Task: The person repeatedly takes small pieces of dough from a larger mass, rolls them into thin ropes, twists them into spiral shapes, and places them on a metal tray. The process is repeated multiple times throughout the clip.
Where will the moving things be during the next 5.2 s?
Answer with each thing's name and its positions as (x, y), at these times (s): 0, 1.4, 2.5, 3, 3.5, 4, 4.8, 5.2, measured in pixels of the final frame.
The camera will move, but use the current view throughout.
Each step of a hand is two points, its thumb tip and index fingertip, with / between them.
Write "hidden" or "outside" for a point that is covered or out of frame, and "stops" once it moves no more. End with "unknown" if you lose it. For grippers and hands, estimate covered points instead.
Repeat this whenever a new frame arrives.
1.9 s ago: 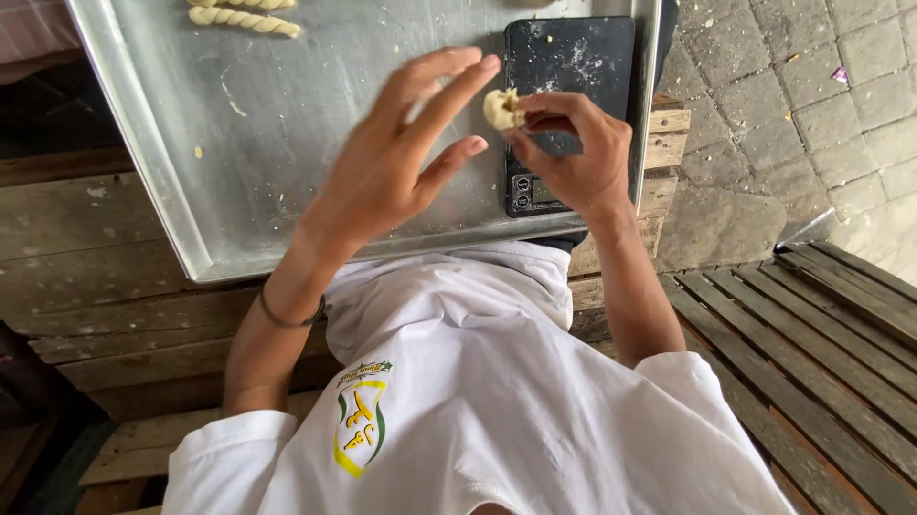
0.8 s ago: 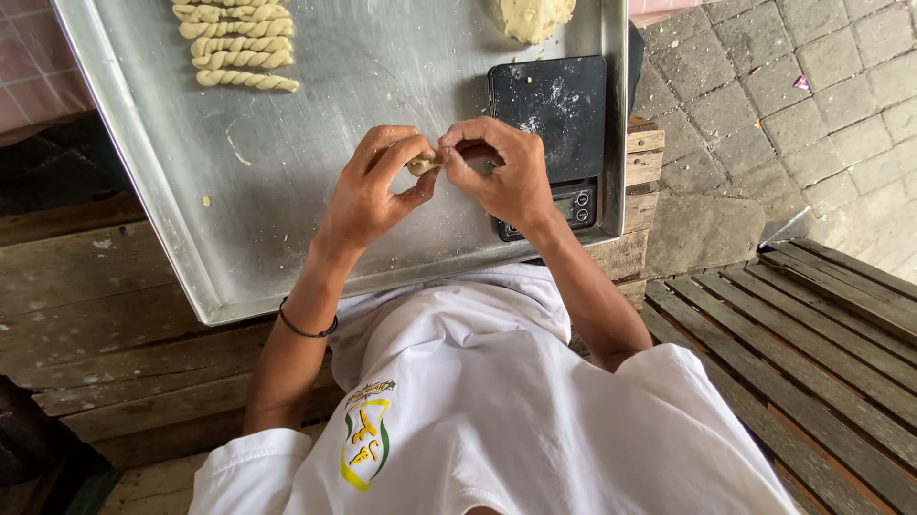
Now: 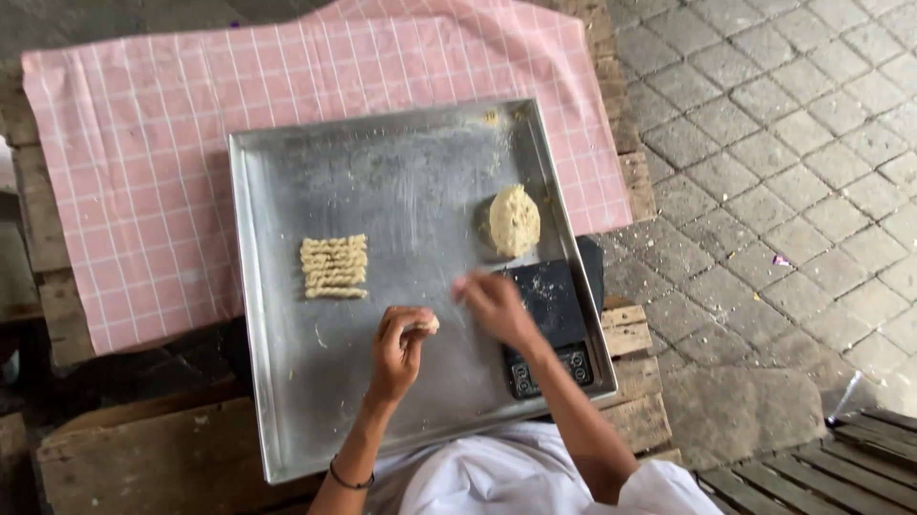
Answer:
small piece of dough: (428, 325) (447, 330) (440, 351) (425, 332) (434, 341) (435, 330) (441, 339) (421, 330)
left hand: (426, 323)/(430, 316) (437, 336)/(455, 317) (431, 342)/(462, 326) (423, 328)/(444, 330) (425, 341)/(461, 318) (427, 331)/(438, 319) (437, 343)/(438, 309) (414, 333)/(420, 316)
right hand: (459, 282)/(456, 293) (440, 333)/(438, 354) (430, 332)/(441, 357) (442, 327)/(432, 361) (423, 343)/(438, 363) (448, 324)/(436, 355) (446, 321)/(450, 360) (442, 329)/(432, 352)

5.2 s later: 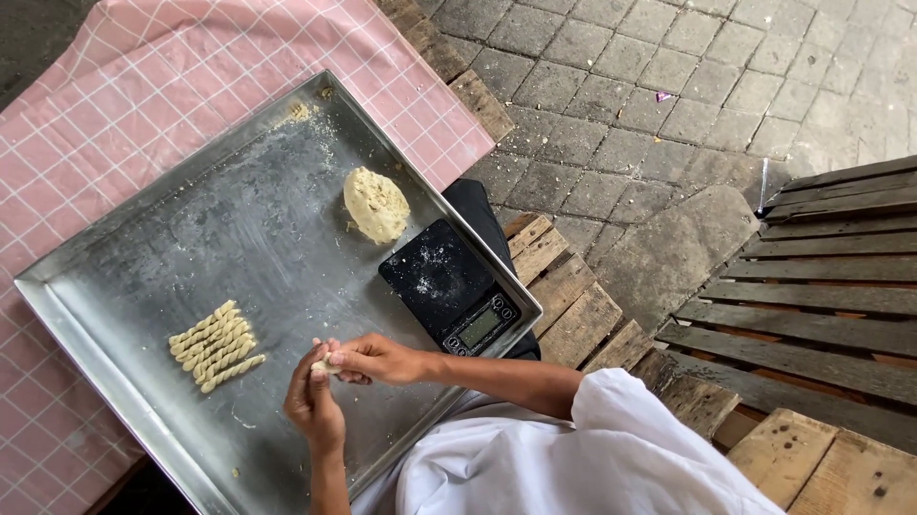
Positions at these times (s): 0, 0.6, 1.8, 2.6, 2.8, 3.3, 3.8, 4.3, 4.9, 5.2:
small piece of dough: (322, 368) (331, 365) (334, 359) (334, 367) (339, 363) (324, 373) (343, 367) (334, 374) (302, 380) (288, 379)
left hand: (322, 371)/(321, 351) (326, 374)/(327, 358) (332, 374)/(328, 348) (329, 373)/(336, 347) (341, 383)/(331, 345) (331, 372)/(327, 356) (320, 379)/(347, 348) (324, 366)/(332, 359) (271, 386)/(304, 365) (271, 380)/(297, 367)
right hand: (336, 358)/(343, 383) (335, 372)/(335, 380) (337, 366)/(359, 371) (329, 382)/(344, 382) (329, 374)/(351, 388) (328, 366)/(364, 387) (332, 374)/(346, 389) (325, 364)/(355, 392) (396, 210)/(388, 192) (398, 203)/(395, 193)

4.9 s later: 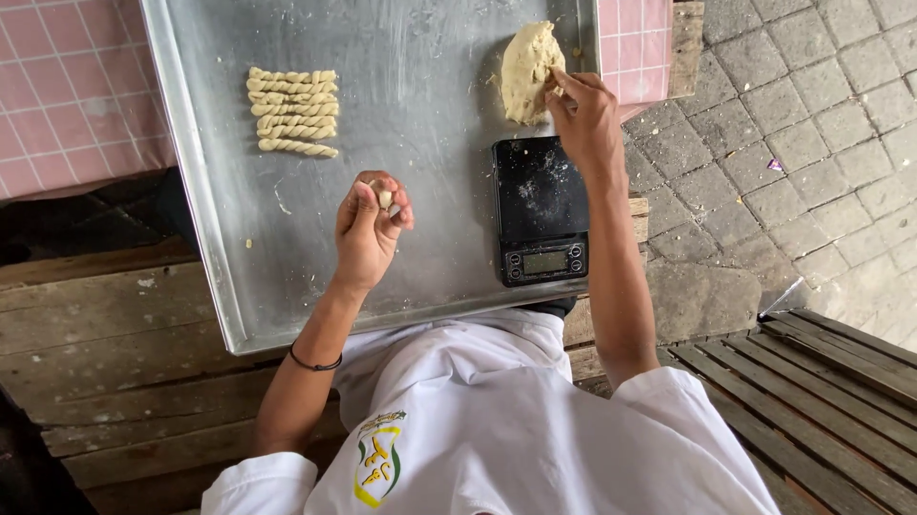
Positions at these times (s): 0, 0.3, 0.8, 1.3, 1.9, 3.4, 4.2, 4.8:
small piece of dough: (387, 202) (378, 192) (397, 198) (405, 194) (425, 215) (387, 196) (437, 210) (426, 226)
left hand: (357, 187)/(395, 189) (361, 181)/(393, 187) (403, 203)/(397, 164) (413, 203)/(403, 175) (421, 228)/(417, 218) (382, 191)/(388, 190) (428, 218)/(433, 183) (415, 217)/(443, 202)
right hand: (553, 97)/(558, 73) (556, 91)/(560, 79) (546, 107)/(543, 104) (424, 198)/(420, 194) (432, 200)/(421, 191) (548, 76)/(548, 71) (445, 199)/(446, 224) (427, 224)/(422, 244)

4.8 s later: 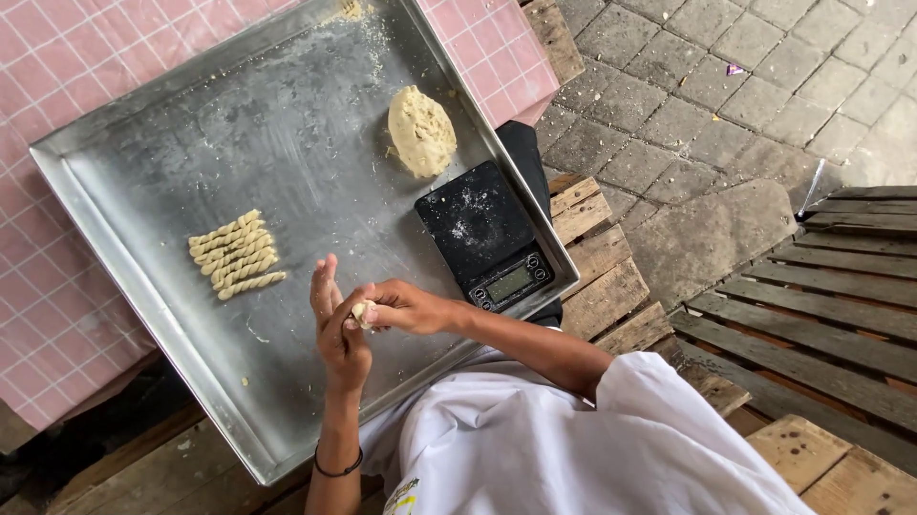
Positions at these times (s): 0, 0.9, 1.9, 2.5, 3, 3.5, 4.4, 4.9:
small piece of dough: (362, 312) (366, 311) (374, 304) (350, 313) (370, 294) (357, 309) hidden hidden
left hand: (350, 309)/(369, 285) (363, 321)/(371, 290) (375, 332)/(372, 278) (342, 311)/(353, 300) (372, 311)/(356, 275) (347, 313)/(364, 293) (306, 348)/(336, 296) (347, 367)/(348, 304)
right hand: (360, 312)/(367, 328) (359, 316)/(373, 329) (366, 306)/(383, 322) (358, 300)/(363, 329) (359, 299)/(386, 319) (356, 312)/(373, 331) (367, 370)/(302, 301) (395, 429)/(321, 330)

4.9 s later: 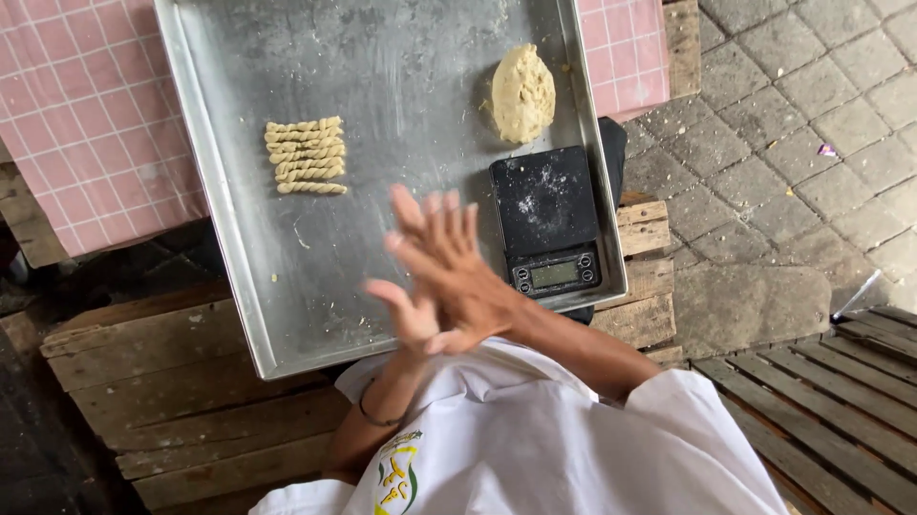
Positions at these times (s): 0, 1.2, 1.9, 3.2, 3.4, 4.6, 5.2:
small piece of dough: hidden hidden hidden hidden (466, 296) (404, 237) (416, 222)
left hand: (390, 293)/(413, 234) (411, 241)/(479, 181) (434, 239)/(429, 240) (428, 294)/(416, 193) (412, 228)/(396, 166) (372, 218)/(364, 196) (442, 261)/(425, 220)
right hand: (432, 362)/(393, 243) (446, 371)/(419, 241) (516, 255)/(463, 173) (498, 263)/(462, 185) (451, 306)/(456, 182) (415, 250)/(409, 226) (444, 271)/(427, 216)

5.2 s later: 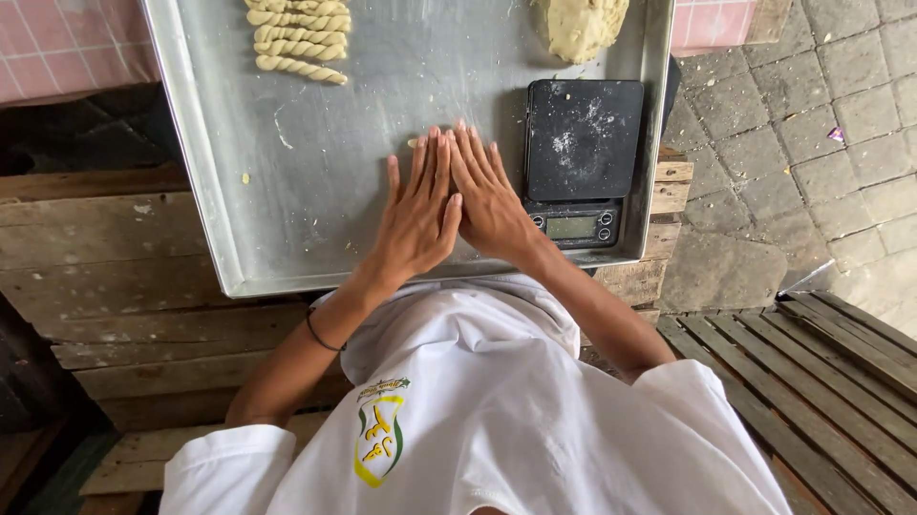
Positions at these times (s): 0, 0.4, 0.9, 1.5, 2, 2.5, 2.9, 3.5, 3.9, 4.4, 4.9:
small piece of dough: (434, 142) (437, 126) (440, 107) (433, 114) (433, 130) (433, 151) (432, 133) (430, 109) (435, 161) (434, 134) (435, 129)
left hand: (459, 195)/(446, 141) (463, 156)/(438, 98) (456, 134)/(426, 73) (467, 152)/(431, 95) (472, 201)/(425, 133) (470, 240)/(415, 163) (468, 128)/(422, 67) (469, 155)/(413, 82) (479, 255)/(417, 172) (484, 200)/(425, 121) (472, 184)/(424, 109)
right hand: (454, 204)/(447, 136) (444, 151)/(443, 89) (434, 123)/(453, 61) (440, 156)/(436, 98) (427, 190)/(447, 127) (428, 236)/(459, 159) (419, 131)/(417, 72) (421, 134)/(437, 75) (431, 239)/(453, 171) (440, 184)/(427, 118) (414, 163)/(444, 98)

